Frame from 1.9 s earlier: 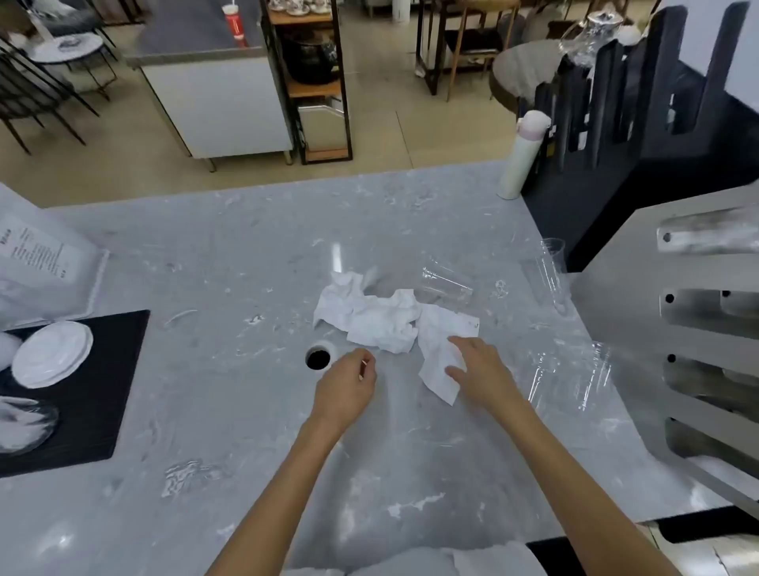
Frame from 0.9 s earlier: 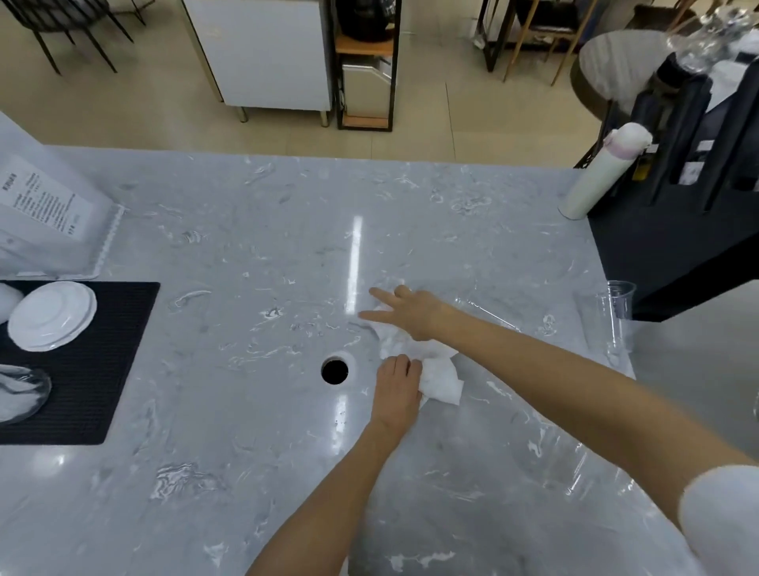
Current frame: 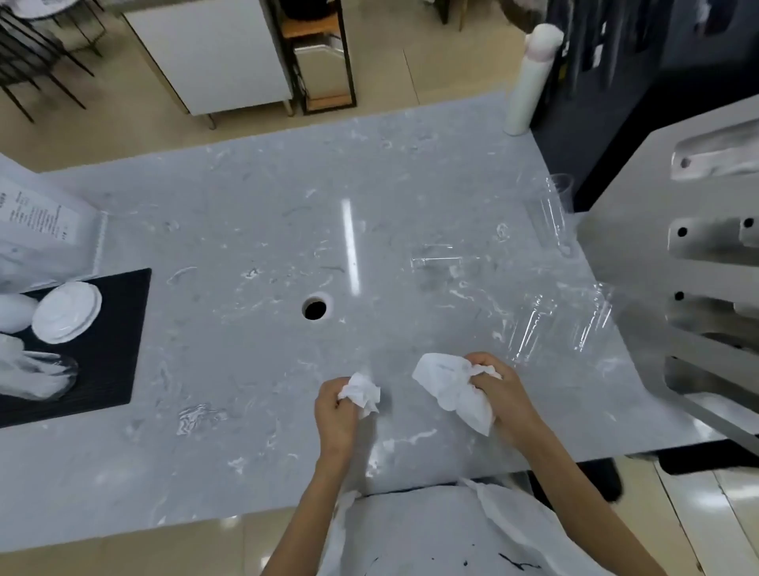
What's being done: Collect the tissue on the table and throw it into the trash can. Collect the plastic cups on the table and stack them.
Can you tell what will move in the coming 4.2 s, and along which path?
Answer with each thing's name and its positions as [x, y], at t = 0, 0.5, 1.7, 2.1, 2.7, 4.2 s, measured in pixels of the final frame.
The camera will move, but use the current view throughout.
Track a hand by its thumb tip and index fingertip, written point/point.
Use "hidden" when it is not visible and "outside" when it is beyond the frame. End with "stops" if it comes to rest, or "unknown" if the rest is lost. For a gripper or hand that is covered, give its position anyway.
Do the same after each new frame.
white tissue: [472, 404] outside [557, 499] [546, 480] [546, 480] hidden
white tissue: [362, 393] [499, 503] hidden hidden hidden hidden
white tissue: [441, 375] outside [592, 508] [578, 480] [578, 480] hidden
left hand: [352, 397]/[361, 394] [511, 489]/[514, 475] [591, 486]/[589, 494] [554, 464]/[577, 466] [623, 510]/[611, 503] [376, 429]/[384, 414]
right hand: [469, 379]/[460, 370] outside [592, 509]/[614, 515] [549, 484]/[572, 477] [620, 567]/[610, 564] [478, 462]/[477, 428]

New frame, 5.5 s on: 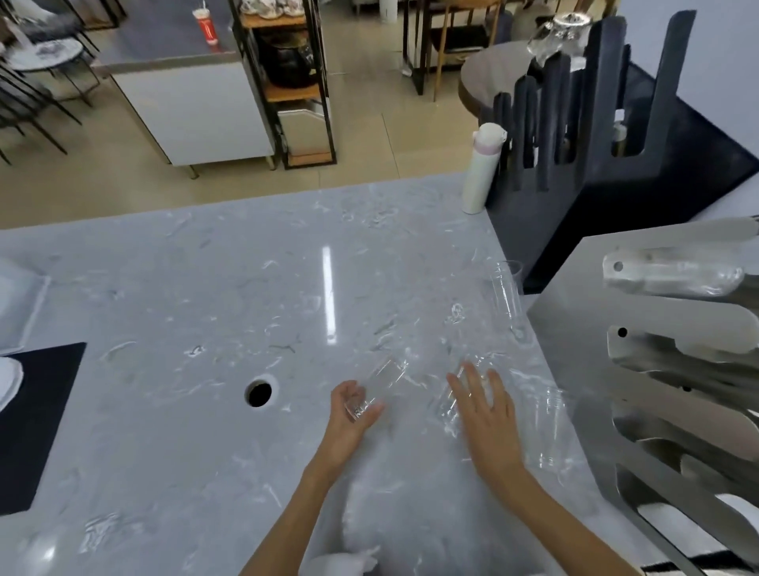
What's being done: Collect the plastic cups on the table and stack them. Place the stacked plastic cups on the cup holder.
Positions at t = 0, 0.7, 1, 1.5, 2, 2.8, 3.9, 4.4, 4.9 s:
clear plastic cup: [378, 388] [387, 424] [405, 449] [361, 433] [388, 444] [353, 407] [366, 488] [590, 500] outside
clear plastic cup: [460, 390] [414, 403] [417, 435] [373, 426] [396, 437] [359, 397] [377, 481] [612, 516] outside
clear plastic cup: [547, 428] [547, 428] [547, 428] [486, 405] [412, 424] [365, 389] [392, 466] [619, 512] outside
clear plastic cup: [503, 297] [503, 297] [503, 297] [503, 297] [503, 297] [466, 323] [413, 447] [635, 516] outside
left hand: [381, 406]/[361, 384] [358, 400]/[392, 386] [393, 416]/[407, 412] [327, 399]/[350, 393] [355, 401]/[388, 403] [329, 383]/[345, 390] [349, 432]/[377, 436] [521, 430]/[523, 369] [613, 282]/[622, 266]
right hand: [486, 434]/[459, 381] [408, 419]/[422, 373] [447, 438]/[459, 394] [477, 440]/[509, 382] [409, 438]/[406, 373] [477, 338]/[490, 313] [389, 499]/[443, 401] [655, 521]/[589, 474] outside

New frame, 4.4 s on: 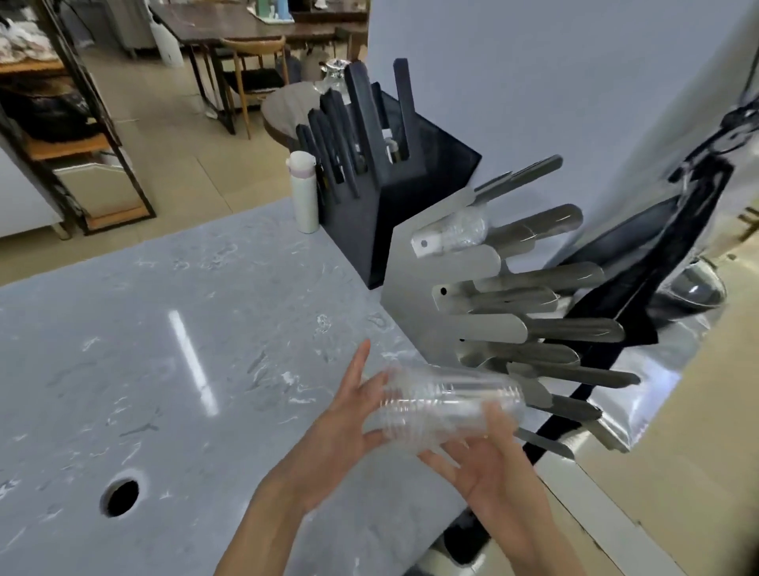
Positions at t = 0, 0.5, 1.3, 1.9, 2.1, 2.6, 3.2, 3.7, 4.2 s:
clear plastic cup: [436, 406] [597, 245] [476, 223] [460, 229] stops
clear plastic cup: [447, 406] [608, 247] [482, 222] [465, 227] stops
clear plastic cup: [458, 406] [613, 254] [487, 221] [469, 226] stops
clear plastic cup: [471, 406] [637, 249] [501, 214] [479, 221] [479, 221] [479, 221] [482, 222] stops
left hand: [378, 380]/[372, 337] [421, 254]/[424, 241] [419, 268]/[400, 249] [417, 268]/[398, 250] [422, 255]/[411, 241] [422, 248]/[406, 244] [418, 249]/[406, 248] [417, 248]/[406, 250] [418, 256]/[408, 249]
right hand: [481, 402]/[442, 396] [635, 258]/[654, 236] [491, 231]/[521, 193] [465, 218]/[496, 207] [466, 223]/[493, 206] [477, 235]/[491, 205] [475, 234]/[485, 206] [483, 209]/[468, 228] [492, 205]/[466, 222]

